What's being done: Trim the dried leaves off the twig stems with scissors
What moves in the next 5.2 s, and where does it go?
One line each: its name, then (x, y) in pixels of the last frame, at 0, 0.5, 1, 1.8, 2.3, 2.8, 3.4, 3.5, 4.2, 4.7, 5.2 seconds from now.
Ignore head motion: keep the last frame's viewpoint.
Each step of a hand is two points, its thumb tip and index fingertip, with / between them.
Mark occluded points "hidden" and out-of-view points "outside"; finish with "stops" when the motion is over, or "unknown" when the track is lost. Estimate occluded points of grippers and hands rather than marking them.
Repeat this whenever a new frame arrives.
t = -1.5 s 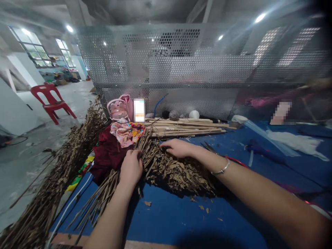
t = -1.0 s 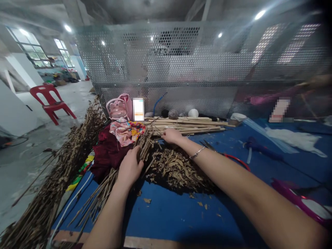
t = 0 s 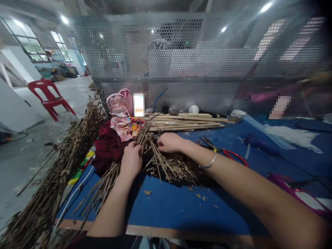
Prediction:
bundle of bare twig stems: (116, 172) (115, 173) (116, 172) (120, 172) (125, 168) stops
pile of dried leaves: (176, 168) (176, 168) (179, 161) (180, 165) (189, 162) (187, 164) (187, 163) (190, 165) (187, 163) stops
left hand: (140, 153)/(144, 152) (142, 155)/(147, 146) (148, 160)/(147, 160) (152, 155)/(148, 156) (173, 156)/(168, 146) (174, 142)/(169, 137) (177, 147)/(174, 143) (179, 151)/(175, 146) (172, 150)/(170, 147) unknown
right hand: (158, 148)/(160, 149) (148, 154)/(149, 152) (159, 167)/(159, 166) (197, 162)/(195, 162) (195, 139)/(194, 136) (191, 140)/(185, 140) (193, 140)/(189, 136) (182, 137)/(180, 137) (166, 123)/(167, 128) unknown

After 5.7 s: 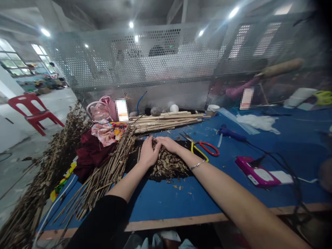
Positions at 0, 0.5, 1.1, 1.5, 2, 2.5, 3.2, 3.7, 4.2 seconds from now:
scissors with red and yellow handles: (198, 146) (198, 146) (196, 146) (195, 145) (195, 145) (201, 135) (171, 159) stops
pile of dried leaves: (168, 163) (162, 158) (162, 158) (162, 158) (162, 158) (162, 158) (156, 154) stops
left hand: (159, 143)/(154, 137) (134, 158)/(133, 153) (134, 154)/(132, 147) (135, 159)/(136, 151) (136, 157)/(132, 159) (140, 148)/(141, 148) (161, 157)/(163, 156) (162, 158)/(164, 158) (161, 158)/(162, 159)
right hand: (156, 137)/(152, 140) (180, 152)/(178, 139) (196, 151)/(197, 147) (196, 151)/(198, 145) (196, 148)/(201, 143) (189, 138)/(191, 134) (160, 171)/(163, 146) (157, 172)/(161, 151) (158, 166)/(162, 154)

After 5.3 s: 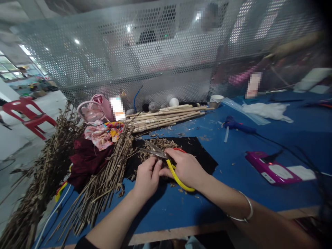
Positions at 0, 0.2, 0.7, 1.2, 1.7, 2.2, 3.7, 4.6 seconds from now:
left hand: (160, 162)/(162, 168) (160, 162)/(162, 166) (159, 161)/(163, 164) (160, 161)/(163, 167) (159, 161)/(163, 163) (161, 162)/(168, 160) (161, 161)/(164, 159) (161, 161)/(167, 162)
right hand: (160, 170)/(164, 154) (161, 168)/(164, 154) (159, 178)/(163, 151) (159, 176)/(162, 155) (160, 169)/(163, 157) (159, 182)/(160, 152) (160, 170)/(163, 154) (157, 177)/(161, 150)

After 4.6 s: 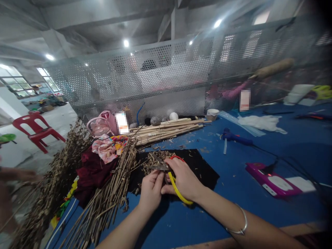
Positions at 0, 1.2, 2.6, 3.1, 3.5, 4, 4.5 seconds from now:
left hand: (164, 173)/(169, 174) (163, 172)/(168, 176) (162, 170)/(162, 167) (165, 173)/(168, 169) (163, 172)/(165, 170) (165, 174)/(165, 176) (160, 170)/(164, 169)
right hand: (161, 190)/(164, 163) (162, 193)/(163, 163) (162, 190)/(163, 161) (161, 193)/(162, 161) (160, 188)/(162, 166) (161, 182)/(164, 167) (159, 189)/(163, 161)

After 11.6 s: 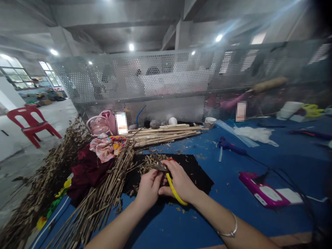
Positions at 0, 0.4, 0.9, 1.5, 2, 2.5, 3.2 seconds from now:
left hand: (163, 172)/(168, 169) (162, 176)/(167, 179) (159, 174)/(163, 178) (161, 175)/(167, 178) (160, 175)/(164, 173) (159, 174)/(160, 163) (160, 175)/(163, 172)
right hand: (158, 192)/(161, 164) (159, 192)/(162, 169) (159, 184)/(162, 175) (159, 194)/(160, 165) (158, 190)/(162, 173) (160, 181)/(163, 165) (158, 193)/(161, 164)

